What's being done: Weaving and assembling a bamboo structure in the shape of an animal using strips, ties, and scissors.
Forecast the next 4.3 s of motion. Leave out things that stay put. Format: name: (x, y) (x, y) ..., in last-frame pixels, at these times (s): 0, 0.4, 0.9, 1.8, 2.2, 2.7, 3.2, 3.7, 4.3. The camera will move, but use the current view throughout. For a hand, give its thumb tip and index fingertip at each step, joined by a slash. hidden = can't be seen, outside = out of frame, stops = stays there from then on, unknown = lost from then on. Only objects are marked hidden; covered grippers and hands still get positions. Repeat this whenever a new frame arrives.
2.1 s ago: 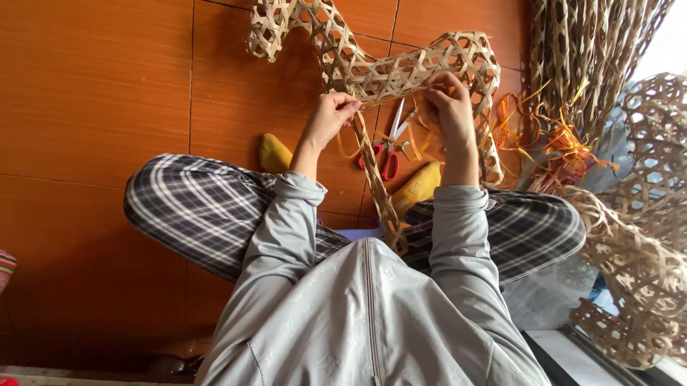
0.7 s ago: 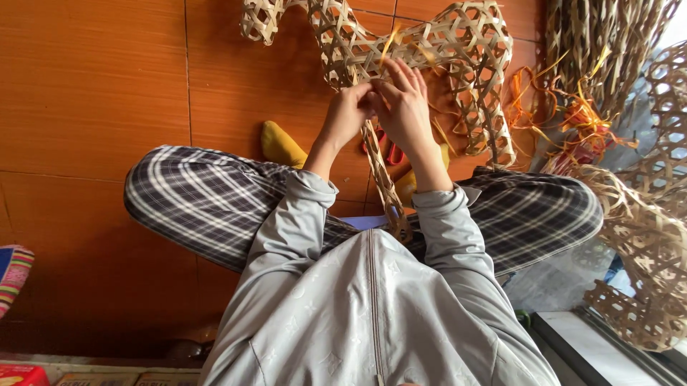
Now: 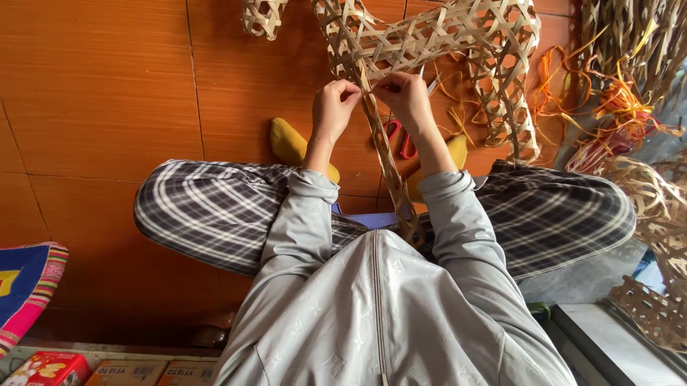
woven bamboo horse frame: (392, 45) (406, 44) (405, 47) (411, 66) (430, 55) (430, 57) (430, 53) (413, 57) (418, 51)
yellow-orange plastic tie string: (365, 92) (373, 89) (371, 92) (379, 99) (387, 91) (387, 101) (384, 98) (371, 102) (382, 98)
left hand: (358, 93)/(356, 90) (361, 107)/(357, 92) (361, 95)/(365, 95) (378, 81)/(376, 87) (393, 88)/(395, 86) (388, 84)/(382, 82) (378, 82)/(385, 75) (363, 84)/(368, 88) (370, 74)/(372, 80)
right hand: (375, 91)/(377, 87) (391, 79)/(398, 81) (377, 88)/(371, 82) (385, 108)/(378, 99) (388, 79)/(389, 75) (393, 96)/(390, 87) (388, 85)/(384, 77) (395, 82)/(393, 83) (379, 86)/(384, 83)

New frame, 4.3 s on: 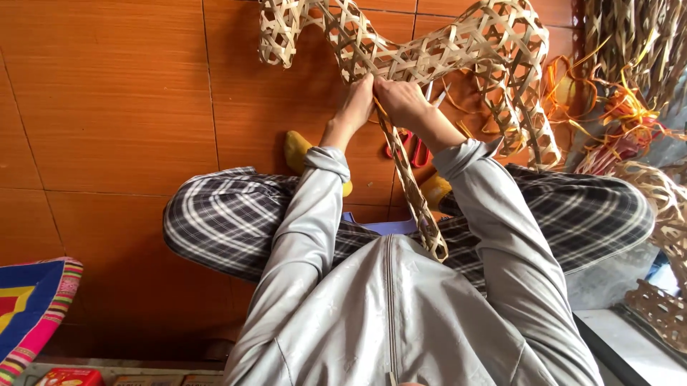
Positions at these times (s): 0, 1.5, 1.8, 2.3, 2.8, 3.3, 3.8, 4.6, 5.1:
woven bamboo horse frame: (413, 60) (392, 57) (394, 57) (408, 59) (400, 41) (408, 43) (411, 38) (416, 36) (416, 31)
red-handled scissors: (414, 131) (414, 131) (414, 131) (414, 131) (414, 131) (414, 122) (417, 117) (422, 124) (399, 101)
yellow-orange plastic tie string: (379, 105) (368, 66) (363, 81) (373, 80) (379, 36) (384, 42) (393, 37) (388, 21) (416, 41)
left hand: (368, 81)/(370, 87) (364, 72)/(361, 61) (355, 75)/(357, 68) (377, 85)/(374, 90) (381, 81)/(376, 86) (366, 61)/(363, 66) (379, 65)/(368, 63) (384, 46)/(377, 51) (402, 47)/(396, 51)
right hand: (376, 93)/(381, 90) (369, 84)/(368, 80) (366, 82)/(363, 81) (376, 64)/(371, 56) (408, 100)/(414, 91) (398, 131)/(415, 128) (402, 131)/(428, 101) (407, 140)/(426, 126) (385, 109)/(402, 102)

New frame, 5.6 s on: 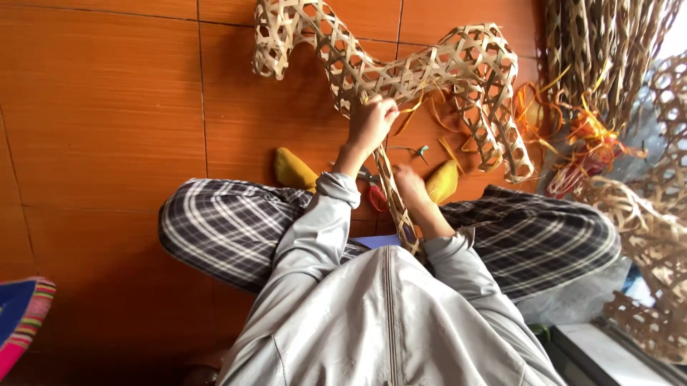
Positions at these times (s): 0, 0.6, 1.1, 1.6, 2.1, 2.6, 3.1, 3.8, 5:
woven bamboo horse frame: (397, 79) (386, 78) (381, 63) outside (426, 7) (432, 27) (444, 31) (476, 39) (469, 54)
yellow-orange plastic tie string: (410, 107) (429, 116) (468, 150) (401, 52) (394, 149) (403, 156) (449, 151) (465, 172) (478, 187)
left hand: (399, 108)/(394, 109) (360, 84)/(359, 89) (315, 12)/(315, 10) outside (404, 3)/outside (415, 13)/outside (412, 13)/outside (446, 55)/(449, 45) (419, 78)/(421, 63)
right hand: (390, 181)/(387, 173) (447, 139)/(443, 135) (480, 167)/(477, 163) (403, 77)/(409, 55) (356, 100)/(363, 84) (361, 110)/(368, 95) (433, 117)/(428, 101) (487, 50)/(490, 43) (449, 64)/(449, 52)

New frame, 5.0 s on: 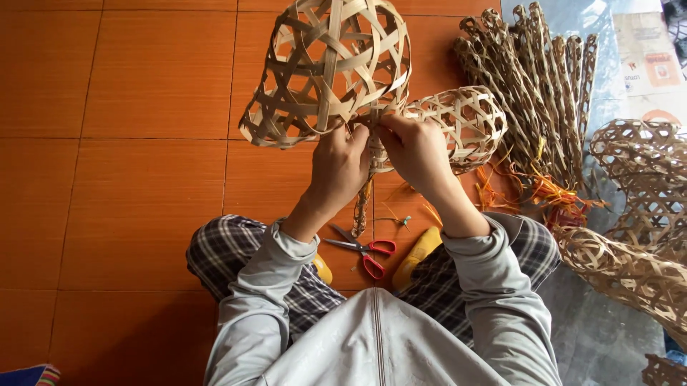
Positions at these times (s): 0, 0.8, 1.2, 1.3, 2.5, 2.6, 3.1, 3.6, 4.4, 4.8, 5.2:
woven bamboo horse frame: (392, 123) (391, 118) (396, 121) (395, 120) (397, 117) (389, 115) (382, 125) (357, 131) (390, 124) (394, 122) (400, 119)
yellow-orange plastic tie string: (427, 209) (447, 207) (379, 196) (386, 212) (355, 194) (353, 194) (346, 178) (339, 160) (343, 205) (348, 224) (327, 210)
left hand: (366, 142)/(364, 133) (365, 139)/(363, 138) (360, 144)/(354, 141) (362, 148)/(357, 143) (359, 144)/(362, 136) (352, 146)/(350, 142) (369, 154)/(365, 151) (354, 147)/(348, 143) (364, 159)/(369, 156) (358, 160)/(365, 156) (341, 141)/(347, 139)
right hand: (380, 130)/(379, 124) (372, 156)/(378, 115) (377, 157)/(363, 118) (378, 157)/(363, 124) (375, 148)/(371, 132) (384, 143)/(377, 124) (387, 134)/(390, 137) (370, 172)/(367, 167) (368, 143)/(370, 127) (365, 134)/(358, 128) (370, 144)/(368, 136)

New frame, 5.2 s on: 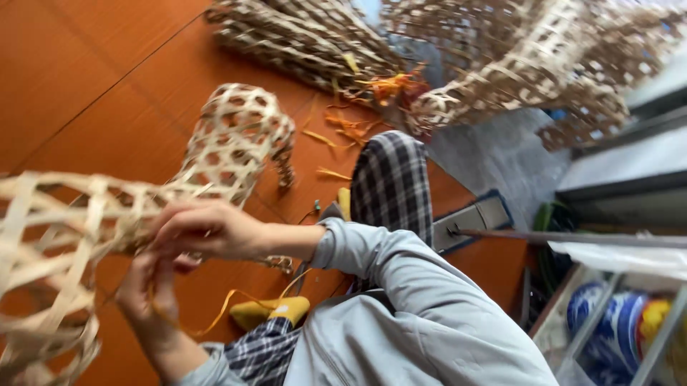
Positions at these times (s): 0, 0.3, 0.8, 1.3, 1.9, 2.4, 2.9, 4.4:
woven bamboo horse frame: (188, 193) (204, 190) (201, 186) (203, 190) (203, 197) (203, 201) (198, 201) (190, 194)
yellow-orange plastic tie string: (204, 327) (218, 313) (216, 319) (214, 317) (240, 282) (195, 256) (232, 223) (224, 242)
left hand: (165, 255)/(169, 246) (165, 252)/(171, 254) (170, 254)/(173, 252) (165, 259)/(171, 256) (182, 264)/(163, 261) (177, 251)/(169, 252) (183, 246)/(174, 244) (178, 238)/(177, 240)
right hand: (173, 250)/(162, 248) (164, 256)/(143, 227) (156, 250)/(141, 232) (168, 243)/(164, 254) (180, 265)/(161, 264) (199, 269)/(185, 265) (211, 255)/(175, 248) (206, 263)/(181, 247)

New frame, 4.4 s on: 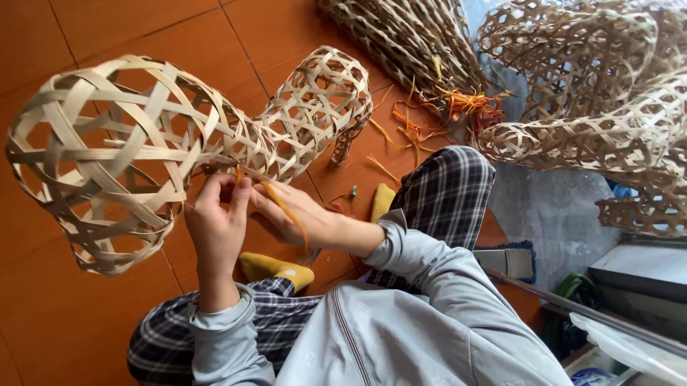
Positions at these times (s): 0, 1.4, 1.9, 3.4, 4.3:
woven bamboo horse frame: (263, 145) (239, 171) (232, 177) (242, 169) (246, 167)
red-handled scissors: (320, 244) (345, 237) (317, 195) (287, 203) (311, 185)
yellow-orange plastic tie string: (277, 199) (222, 189) (225, 174) (244, 210) (315, 249)
left hand: (240, 181)/(237, 183) (197, 191)/(202, 191) (206, 192)/(210, 187) (224, 195)/(223, 191) (230, 193)/(226, 195)
right hand: (255, 214)/(241, 190) (347, 240)/(347, 234) (311, 226)/(303, 217) (270, 239)/(271, 207) (296, 198)/(304, 184)

